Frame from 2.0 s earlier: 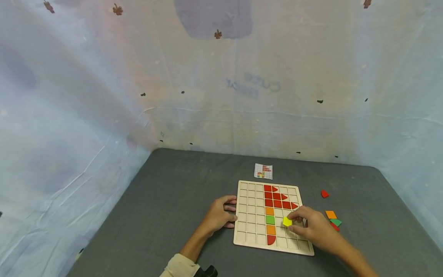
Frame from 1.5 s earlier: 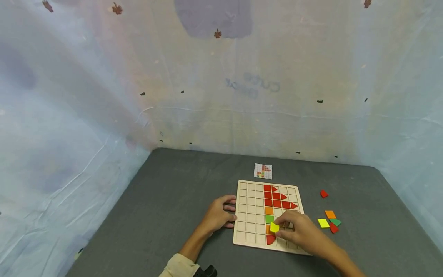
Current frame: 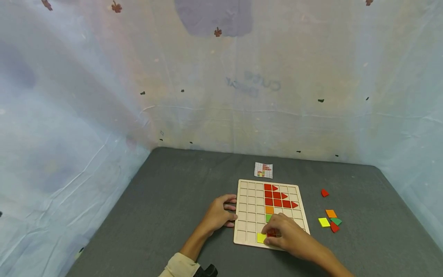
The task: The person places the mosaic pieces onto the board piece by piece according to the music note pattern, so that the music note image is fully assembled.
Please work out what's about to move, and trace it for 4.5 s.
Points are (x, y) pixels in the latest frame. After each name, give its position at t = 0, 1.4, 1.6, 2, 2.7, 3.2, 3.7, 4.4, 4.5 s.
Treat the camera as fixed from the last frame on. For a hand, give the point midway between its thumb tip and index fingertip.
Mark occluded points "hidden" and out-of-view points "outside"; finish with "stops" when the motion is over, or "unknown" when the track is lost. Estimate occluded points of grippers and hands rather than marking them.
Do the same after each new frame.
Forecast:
yellow square tile: (324, 222) (324, 222) (324, 222) (324, 222) (323, 225) (323, 224) (313, 220) (291, 219) (288, 219)
right hand: (260, 240) (302, 224) (307, 223) (317, 223) (320, 227) (319, 227) (309, 223) (288, 222) (286, 222)

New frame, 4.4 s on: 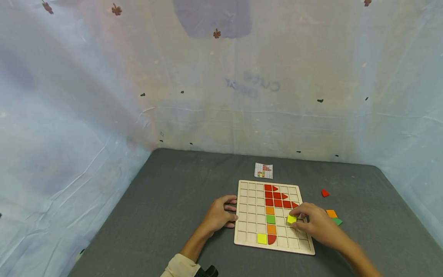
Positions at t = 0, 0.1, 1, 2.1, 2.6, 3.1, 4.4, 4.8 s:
yellow square tile: (291, 219) (289, 219) (268, 226) (262, 228) stops
right hand: (289, 223) (286, 223) (264, 228) (259, 229) (260, 227) (276, 220) (322, 213) (324, 214)

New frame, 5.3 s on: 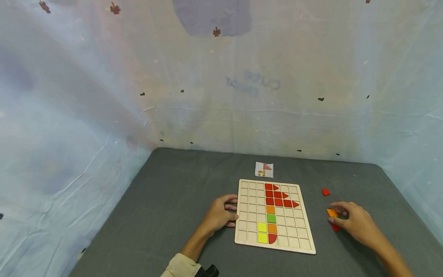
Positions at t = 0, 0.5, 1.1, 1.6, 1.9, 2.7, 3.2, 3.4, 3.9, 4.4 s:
orange square tile: (332, 213) (329, 213) (327, 213) (324, 212) (315, 211) (283, 215) (267, 219) (263, 221) (256, 224) (253, 226)
right hand: (328, 214) (327, 214) (327, 216) (324, 215) (313, 214) (281, 219) (266, 223) (261, 224) (254, 227) (251, 228)

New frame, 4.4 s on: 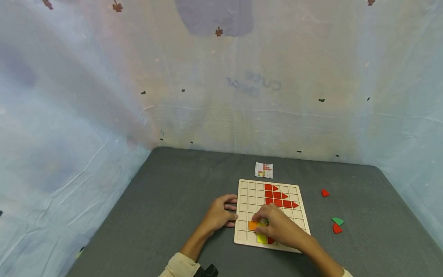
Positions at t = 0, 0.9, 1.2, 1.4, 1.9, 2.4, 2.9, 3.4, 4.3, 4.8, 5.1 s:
green quarter-circle tile: (338, 221) (338, 221) (338, 221) (338, 221) (338, 221) (338, 221) (337, 222) (338, 225) (335, 227) (333, 225) (324, 223)
right hand: (251, 228) (261, 223) (276, 221) (285, 220) (310, 218) (328, 217) (336, 221) (336, 226) (333, 227) (331, 227) (322, 226)

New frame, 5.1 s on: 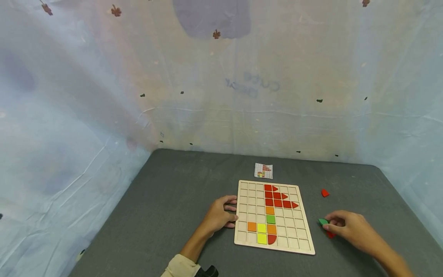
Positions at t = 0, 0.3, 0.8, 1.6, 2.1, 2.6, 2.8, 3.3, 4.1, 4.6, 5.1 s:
green quarter-circle tile: (323, 222) (312, 222) (292, 221) (270, 223) (261, 228) (255, 232) (254, 233) (253, 236) stops
right hand: (322, 225) (310, 225) (290, 225) (268, 226) (259, 231) (253, 235) (252, 237) (252, 240) (261, 232) (282, 227) (304, 227)

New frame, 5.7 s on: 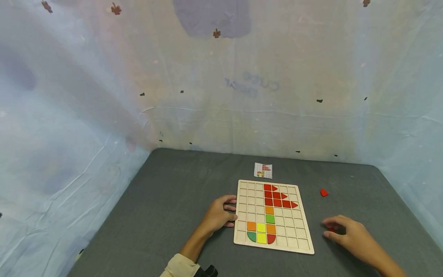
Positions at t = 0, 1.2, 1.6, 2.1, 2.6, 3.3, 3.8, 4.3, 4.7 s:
red pointed tile: (332, 229) (332, 232) (325, 227) (307, 219) (290, 215) (273, 214) (266, 215) (261, 215) (260, 217)
right hand: (320, 230) (329, 236) (322, 230) (303, 224) (286, 219) (270, 220) (263, 220) stops

